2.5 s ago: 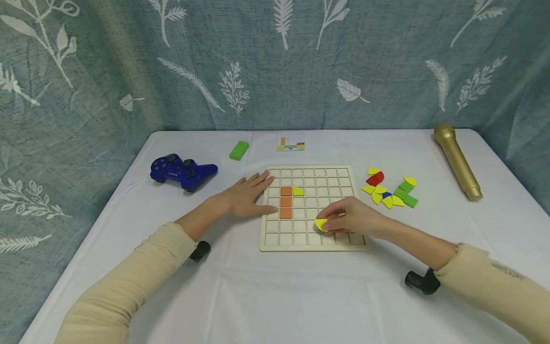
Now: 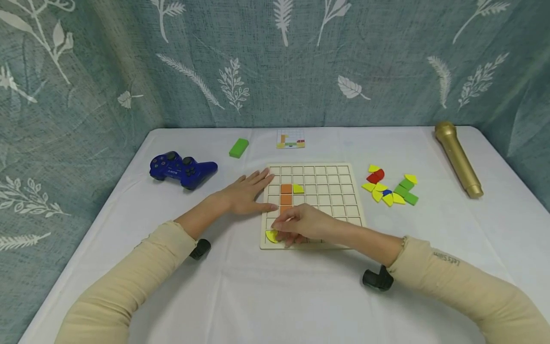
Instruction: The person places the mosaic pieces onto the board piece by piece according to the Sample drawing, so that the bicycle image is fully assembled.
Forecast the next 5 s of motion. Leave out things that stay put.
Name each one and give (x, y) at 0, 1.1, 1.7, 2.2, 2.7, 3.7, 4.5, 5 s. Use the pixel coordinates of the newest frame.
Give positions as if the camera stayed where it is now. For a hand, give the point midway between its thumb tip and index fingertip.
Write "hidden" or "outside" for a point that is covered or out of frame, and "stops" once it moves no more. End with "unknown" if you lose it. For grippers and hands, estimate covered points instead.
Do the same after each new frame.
right hand: (263, 227) (293, 205) (341, 186) (378, 179) (395, 181) (380, 196) (373, 204) (370, 204)

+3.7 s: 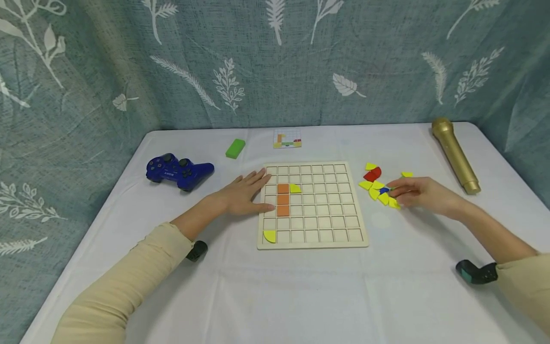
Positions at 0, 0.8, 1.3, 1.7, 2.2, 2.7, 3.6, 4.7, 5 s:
yellow quarter-circle mosaic piece: (394, 203) (389, 206) (391, 206) (383, 197) (353, 201) (318, 210) (273, 221) stops
right hand: (377, 193) (370, 202) (368, 202) (366, 198) (339, 200) (307, 206) (262, 217) (256, 215) (256, 215)

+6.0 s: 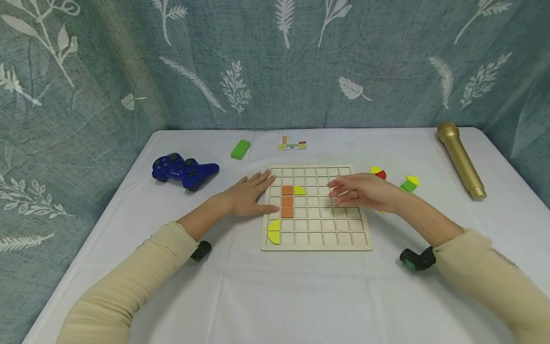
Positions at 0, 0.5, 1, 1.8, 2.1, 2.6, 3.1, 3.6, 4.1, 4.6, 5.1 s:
yellow quarter-circle mosaic piece: (381, 207) (381, 207) (381, 207) (381, 207) (379, 207) (381, 206) (376, 199) (353, 200) (329, 209) (305, 218) (290, 222)
right hand: (321, 183) (357, 181) (376, 183) (365, 192) (363, 200) (361, 204) (359, 199) (338, 199) (316, 208) (294, 217) (280, 222)

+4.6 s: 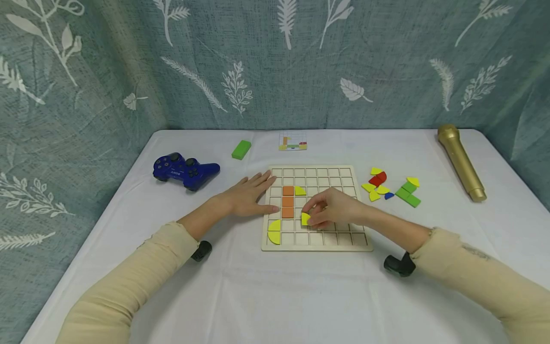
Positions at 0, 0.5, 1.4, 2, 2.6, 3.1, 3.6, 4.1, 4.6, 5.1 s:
yellow quarter-circle mosaic piece: (305, 219) (290, 223) (286, 226) stops
yellow quarter-circle mosaic piece: (413, 181) (413, 181) (413, 181) (413, 181) (413, 181) (413, 181) (413, 181) (413, 181) (412, 177) (411, 169)
right hand: (295, 217) (280, 222) (277, 220) (282, 211) (334, 186) (380, 167) (401, 163) (398, 175) (395, 174) (395, 170)

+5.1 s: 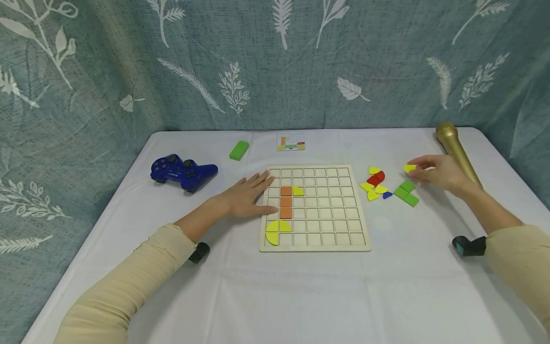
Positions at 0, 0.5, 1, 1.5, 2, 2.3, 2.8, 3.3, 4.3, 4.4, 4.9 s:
yellow quarter-circle mosaic piece: (409, 168) (383, 175) (351, 200) (326, 220) (302, 235) (291, 237) (287, 239) stops
right hand: (393, 169) (370, 175) (339, 197) (315, 215) (291, 231) (282, 232) (278, 234) (281, 231) (276, 232) (277, 232) (311, 210)

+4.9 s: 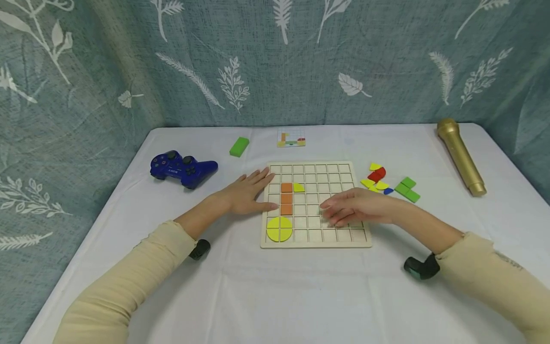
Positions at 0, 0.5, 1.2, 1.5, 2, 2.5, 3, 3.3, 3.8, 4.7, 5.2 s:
green square mosaic piece: (412, 196) (412, 196) (412, 196) (412, 196) (410, 197) (409, 196) (411, 196) (412, 196) (414, 191) (362, 203) (326, 215)
right hand: (312, 206) (354, 192) (399, 173) (399, 179) (394, 189) (391, 193) (393, 192) (392, 192) (396, 190) (349, 200) (316, 211)

